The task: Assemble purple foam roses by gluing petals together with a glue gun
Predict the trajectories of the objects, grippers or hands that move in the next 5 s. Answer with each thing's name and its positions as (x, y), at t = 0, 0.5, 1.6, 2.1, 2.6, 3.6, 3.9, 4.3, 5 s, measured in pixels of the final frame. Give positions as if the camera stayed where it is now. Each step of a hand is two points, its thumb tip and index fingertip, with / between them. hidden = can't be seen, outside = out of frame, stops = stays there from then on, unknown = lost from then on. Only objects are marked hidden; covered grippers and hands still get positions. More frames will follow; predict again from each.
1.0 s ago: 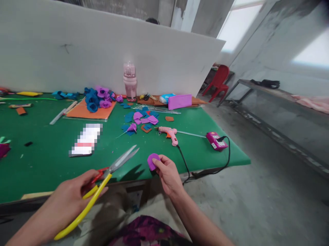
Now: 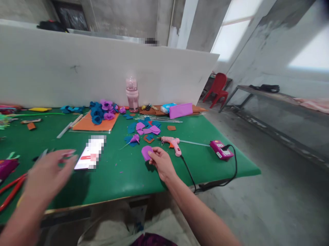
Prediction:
purple foam rose on a stem: (135, 139) (135, 139) (127, 137) hidden hidden (143, 143) (139, 138) (134, 134) (141, 144)
stack of purple foam petals: (147, 153) (146, 135) (140, 152) (140, 152) (140, 152) (140, 152) (140, 152) (140, 149) (143, 157)
left hand: (88, 151)/(88, 148) (127, 139)/(127, 142) (133, 140)/(131, 141) unknown
right hand: (148, 151)/(150, 150) (149, 136)/(149, 135) (146, 142)/(145, 146) (153, 136)/(149, 140) (151, 139)/(148, 143) (150, 139)/(147, 143) (150, 139)/(147, 143) (145, 144)/(143, 144) (175, 147)/(180, 149)

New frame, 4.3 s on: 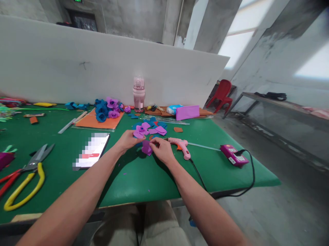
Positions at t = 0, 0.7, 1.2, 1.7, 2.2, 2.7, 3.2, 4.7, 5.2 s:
purple foam rose on a stem: (140, 133) (148, 143) (149, 142) (152, 146) stops
pink hot glue gun: (181, 145) (180, 144) (185, 153) (173, 157) (168, 157) (167, 157) (167, 156) (172, 156) (168, 157)
stack of purple foam petals: (147, 148) (149, 159) stops
left hand: (147, 140)/(145, 140) (151, 155)/(145, 155) (148, 156)/(144, 156) stops
right hand: (151, 144)/(150, 144) (184, 149)/(189, 152) (189, 152)/(180, 158) (175, 163)/(173, 168) (169, 162)/(168, 168) (169, 163)/(170, 171) (168, 162)/(171, 171) (172, 161)/(175, 170) (169, 164)/(171, 171)

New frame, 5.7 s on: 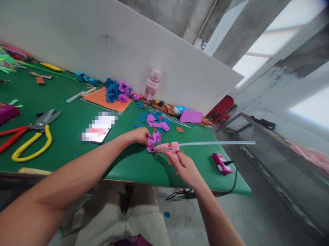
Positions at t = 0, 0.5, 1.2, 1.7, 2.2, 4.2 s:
purple foam rose on a stem: (156, 138) (156, 137) (156, 138) (156, 138) (156, 138) (149, 122)
pink hot glue gun: (170, 150) (169, 150) (170, 151) (171, 151) (174, 150) (179, 137)
left hand: (150, 146)/(146, 144) (150, 146)/(146, 144) (150, 146)/(146, 144) (150, 146)/(147, 145) (151, 146)/(146, 144) (150, 133)/(148, 133)
right hand: (172, 155)/(170, 162) (171, 155)/(169, 162) (172, 157)/(170, 163) (172, 156)/(171, 163) (174, 155)/(173, 163) (180, 139)/(182, 147)

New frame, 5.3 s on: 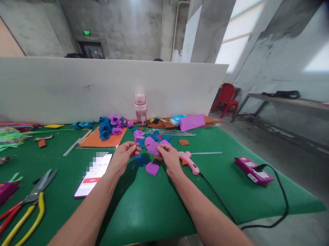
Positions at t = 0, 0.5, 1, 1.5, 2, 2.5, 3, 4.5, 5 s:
purple foam rose on a stem: (139, 136) (138, 134) (139, 135) (139, 136) (140, 138) (141, 139) (140, 136) (169, 147) (127, 132)
single purple foam petal: (151, 145) (112, 202) (178, 170) (198, 162) (190, 169) (196, 169) (172, 196) (140, 224) (149, 145)
left hand: (140, 146)/(139, 146) (139, 144)/(138, 144) (142, 146)/(140, 146) (141, 147)/(139, 147) (142, 148)/(141, 149) (143, 149)/(142, 149) (142, 148)/(140, 148) (162, 158)/(163, 159) (130, 141)/(129, 143)
right hand: (159, 146)/(158, 148) (113, 211)/(102, 208) (182, 172)/(181, 172) (202, 164)/(200, 164) (191, 166)/(189, 167) (199, 166)/(197, 168) (185, 203)/(181, 204) (147, 220)/(152, 226) (154, 145)/(154, 145)

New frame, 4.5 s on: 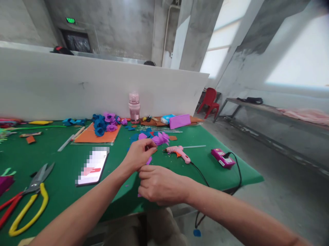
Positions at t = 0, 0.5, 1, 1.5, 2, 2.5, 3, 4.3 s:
purple foam rose on a stem: (161, 139) (124, 127) (130, 133) (137, 136) (141, 138) stops
single purple foam petal: (140, 194) (144, 139) (145, 138) (147, 137) (148, 136) (148, 137) hidden hidden
left hand: (156, 147)/(156, 148) (128, 136)/(126, 137) (136, 141)/(133, 142) (143, 146)/(139, 146) (145, 149)/(143, 148) stops
right hand: (145, 191)/(149, 195) (148, 138)/(148, 139) (150, 138)/(148, 139) (152, 137)/(150, 138) (151, 138)/(150, 139) (150, 138)/(149, 139) (149, 139)/(147, 138) (149, 139)/(146, 143)

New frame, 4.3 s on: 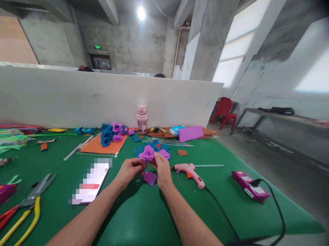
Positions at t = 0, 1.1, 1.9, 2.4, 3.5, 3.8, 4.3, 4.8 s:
left hand: (148, 166)/(147, 166) (147, 165)/(145, 165) (141, 157)/(142, 156) (142, 159)/(140, 159) (143, 159)/(141, 159) (142, 159)/(141, 158) (142, 158)/(141, 155) (144, 158)/(143, 156)
right hand: (154, 154)/(150, 158) (149, 156)/(145, 161) (147, 157)/(148, 157) (145, 159)/(146, 159) (145, 160)/(147, 159) (145, 160)/(147, 158) (146, 159)/(147, 159) (148, 157)/(149, 157)

